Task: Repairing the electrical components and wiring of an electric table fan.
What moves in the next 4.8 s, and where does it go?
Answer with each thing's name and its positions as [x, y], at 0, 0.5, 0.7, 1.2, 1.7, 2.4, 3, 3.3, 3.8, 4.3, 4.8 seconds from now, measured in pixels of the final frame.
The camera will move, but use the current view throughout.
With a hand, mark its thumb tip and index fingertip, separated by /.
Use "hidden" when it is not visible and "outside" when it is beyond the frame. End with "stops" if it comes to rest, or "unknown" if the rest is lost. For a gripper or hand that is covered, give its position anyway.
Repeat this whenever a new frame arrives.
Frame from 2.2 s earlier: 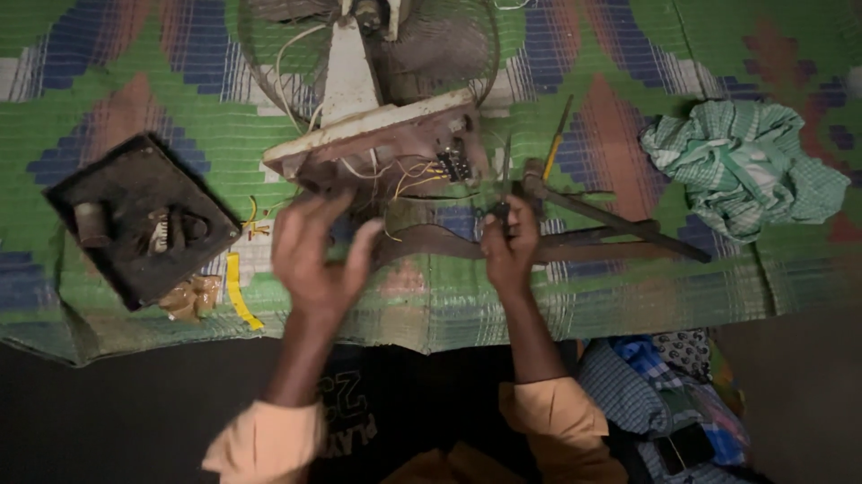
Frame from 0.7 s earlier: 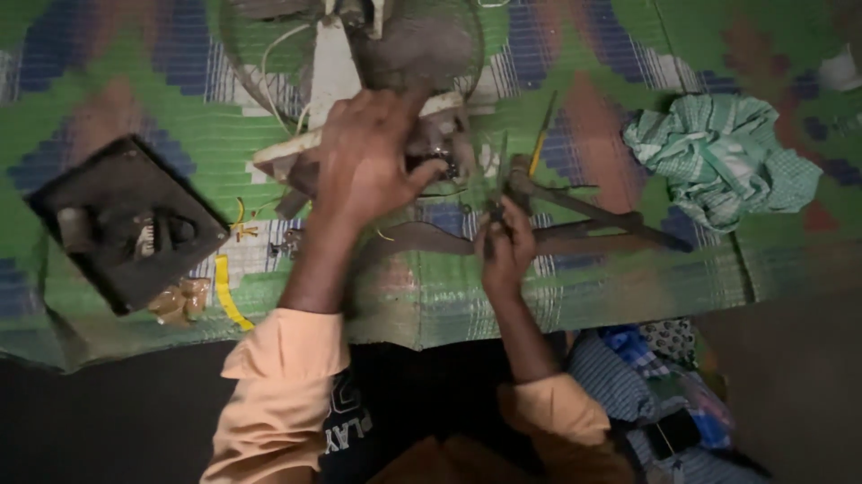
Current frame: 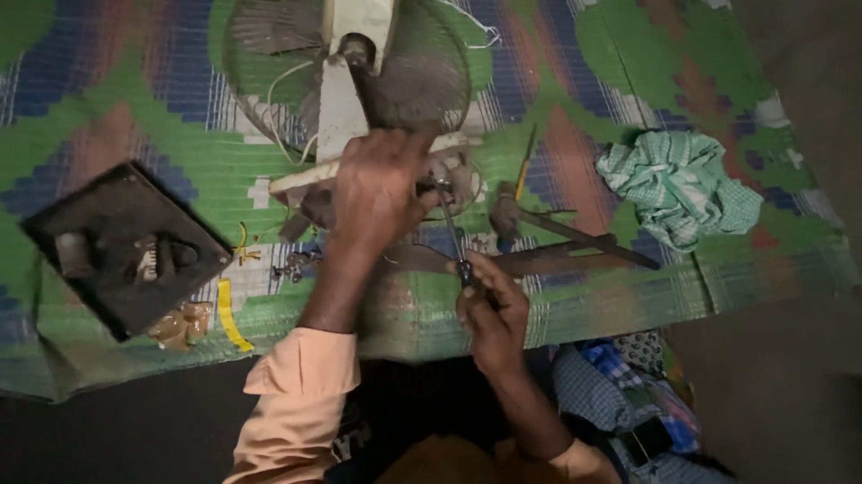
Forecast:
right hand: [471, 290]/[473, 254] [467, 293]/[471, 251] [470, 292]/[472, 251] [464, 279]/[464, 246] [473, 272]/[464, 262] [499, 273]/[473, 259] [479, 273]/[456, 262] [479, 273]/[459, 263] [471, 271]/[460, 275] [464, 273]/[457, 275] [477, 268]/[460, 273]

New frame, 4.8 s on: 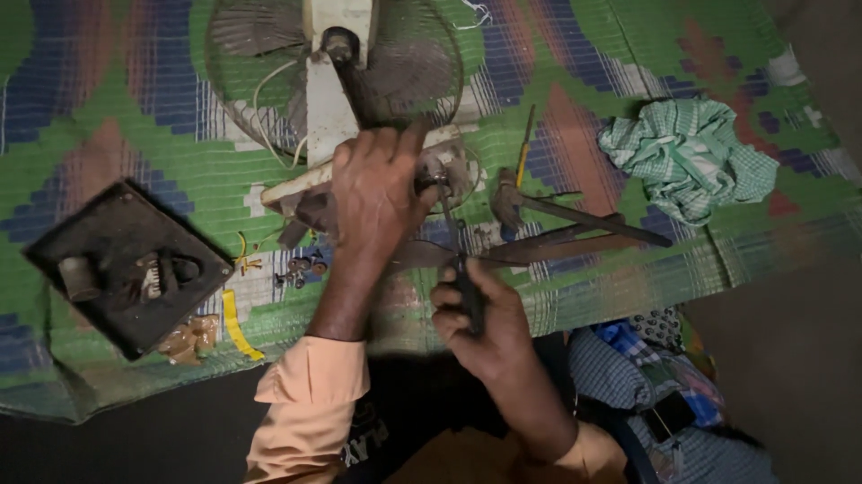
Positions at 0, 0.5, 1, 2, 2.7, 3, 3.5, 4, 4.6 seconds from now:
black-handled screwdriver: [458, 258] [459, 257] [456, 258] [461, 254] [465, 248] [491, 242] [479, 260] [471, 260] [469, 260]
left hand: [430, 192]/[419, 121] [430, 193]/[417, 119] [429, 196]/[415, 119] [429, 191]/[429, 169] [432, 188]/[428, 181] [436, 193]/[433, 181] [435, 191]/[426, 186] [436, 191]/[419, 191] [433, 189]/[419, 192]
right hand: [477, 263]/[459, 269] [484, 266]/[470, 268] [476, 272]/[461, 272] [483, 270]/[464, 264] [489, 288]/[480, 247] [493, 277]/[508, 234] [482, 294]/[492, 263] [476, 296]/[480, 263] [473, 287]/[484, 250]

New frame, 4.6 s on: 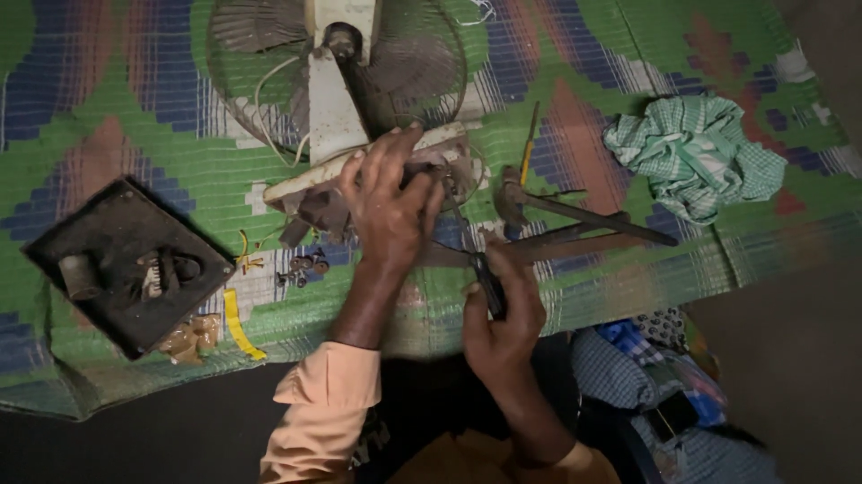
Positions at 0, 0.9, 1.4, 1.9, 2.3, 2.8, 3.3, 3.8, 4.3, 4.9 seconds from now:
black-handled screwdriver: [477, 257] [485, 252] [479, 258] [462, 262] [453, 263] [452, 258] [454, 259] [458, 259] [461, 257] [448, 263]
left hand: [440, 186]/[426, 189] [438, 184]/[423, 189] [436, 215]/[435, 207] [444, 197]/[440, 191] [435, 194]/[439, 186] [432, 193]/[441, 182] [434, 197]/[444, 182] [434, 197]/[446, 184] [435, 200]/[448, 184] [427, 177]/[441, 182]
right hand: [481, 284]/[492, 247] [504, 278]/[497, 251] [494, 282]/[491, 250] [494, 303]/[452, 280] [472, 305]/[451, 278] [472, 294]/[457, 278] [474, 293]/[446, 276] [488, 292]/[449, 275] [491, 290]/[444, 273] [460, 305]/[448, 274]

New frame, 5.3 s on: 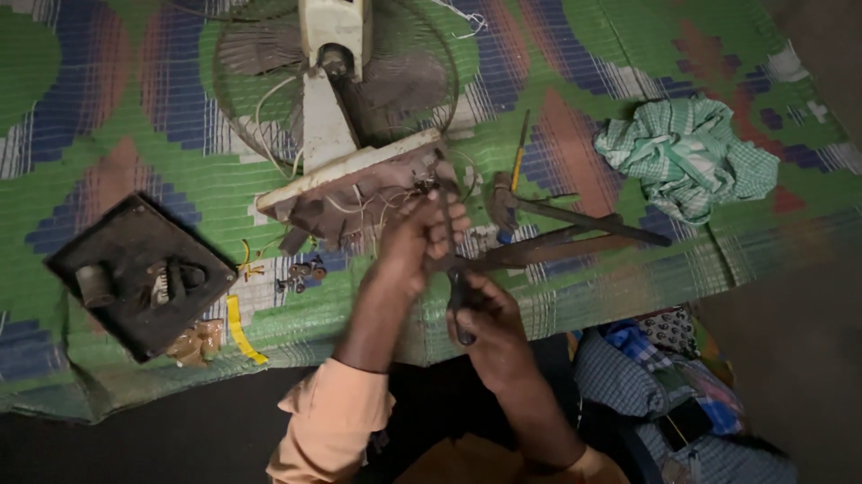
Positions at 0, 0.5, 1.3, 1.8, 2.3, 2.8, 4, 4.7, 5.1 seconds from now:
black-handled screwdriver: [454, 266] [471, 230] [447, 231] [460, 230] [457, 228] [453, 229] [462, 225] [456, 230] [456, 219]
small metal screw: hidden [418, 223] [426, 239] [425, 245] hidden hidden hidden hidden hidden
left hand: [433, 194]/[451, 199] [415, 226]/[417, 217] [424, 245]/[420, 232] [416, 245]/[425, 231] [420, 273]/[415, 273] [279, 265]/[280, 258] [282, 260]/[268, 253] [284, 264]/[268, 257] [395, 224]/[387, 217]
right hand: [463, 312]/[463, 281] [460, 258]/[454, 242] [429, 244]/[430, 232] [435, 241]/[438, 233] [436, 239]/[438, 235] [435, 239]/[437, 235] [454, 237]/[449, 220] [454, 253]/[461, 221] [449, 231]/[459, 212]

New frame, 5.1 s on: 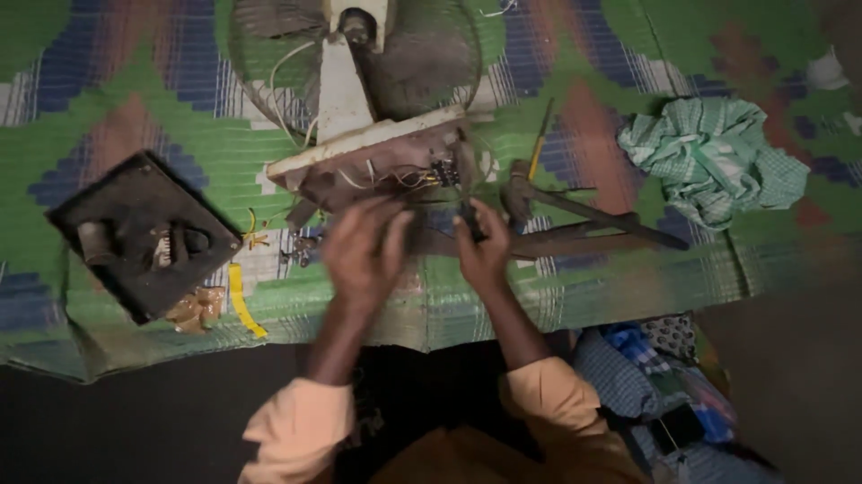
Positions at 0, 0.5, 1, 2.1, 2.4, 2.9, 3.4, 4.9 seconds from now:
black-handled screwdriver: [467, 208] [468, 209] [470, 213] [474, 207] [493, 213] [500, 222] [499, 227] [510, 221]
push-button switch block with yellow wires: [444, 172] [450, 164] [449, 167] [447, 166] [446, 167] [447, 171] [425, 226] [453, 209]
left hand: [404, 211]/[396, 203] [445, 170]/[437, 149] [447, 170]/[429, 173] [446, 170]/[422, 160] [433, 187]/[413, 176] [407, 203]/[407, 188] [372, 222]/[364, 222] [399, 243]/[393, 234]
right hand: [459, 221]/[470, 202] [460, 220]/[469, 209] [460, 222]/[468, 209] [468, 221]/[473, 206] [476, 220]/[483, 220] [489, 212]/[482, 231] [486, 216]/[481, 230] [470, 225]/[474, 205]

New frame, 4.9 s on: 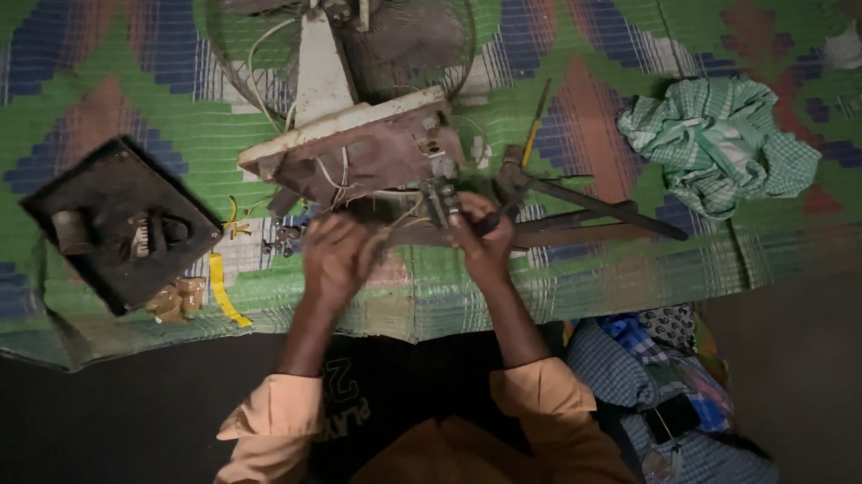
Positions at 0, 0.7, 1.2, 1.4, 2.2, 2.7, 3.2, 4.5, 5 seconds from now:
black-handled screwdriver: [497, 215] [486, 215] [490, 216] [492, 221] [504, 215] [495, 219] [494, 217] [470, 206] [472, 207]
push-button switch block with yellow wires: [440, 202] [430, 203] [418, 205] [439, 208] [476, 193] [452, 203] [441, 207] [424, 222] [426, 226]
left hand: [381, 238]/[376, 228] [416, 219]/[410, 191] [395, 215]/[395, 188] [406, 218]/[405, 191] [387, 264]/[389, 265] [361, 293]/[368, 291] [390, 276]/[384, 256] [394, 226]/[404, 210] [396, 228]/[402, 216]
right hand: [456, 219]/[461, 198] [450, 215]/[454, 199] [450, 230]/[454, 196] [438, 233]/[450, 203] [478, 213]/[487, 203] [464, 221]/[471, 207] [462, 224]/[472, 207] [453, 216]/[444, 207] [451, 221]/[444, 215]

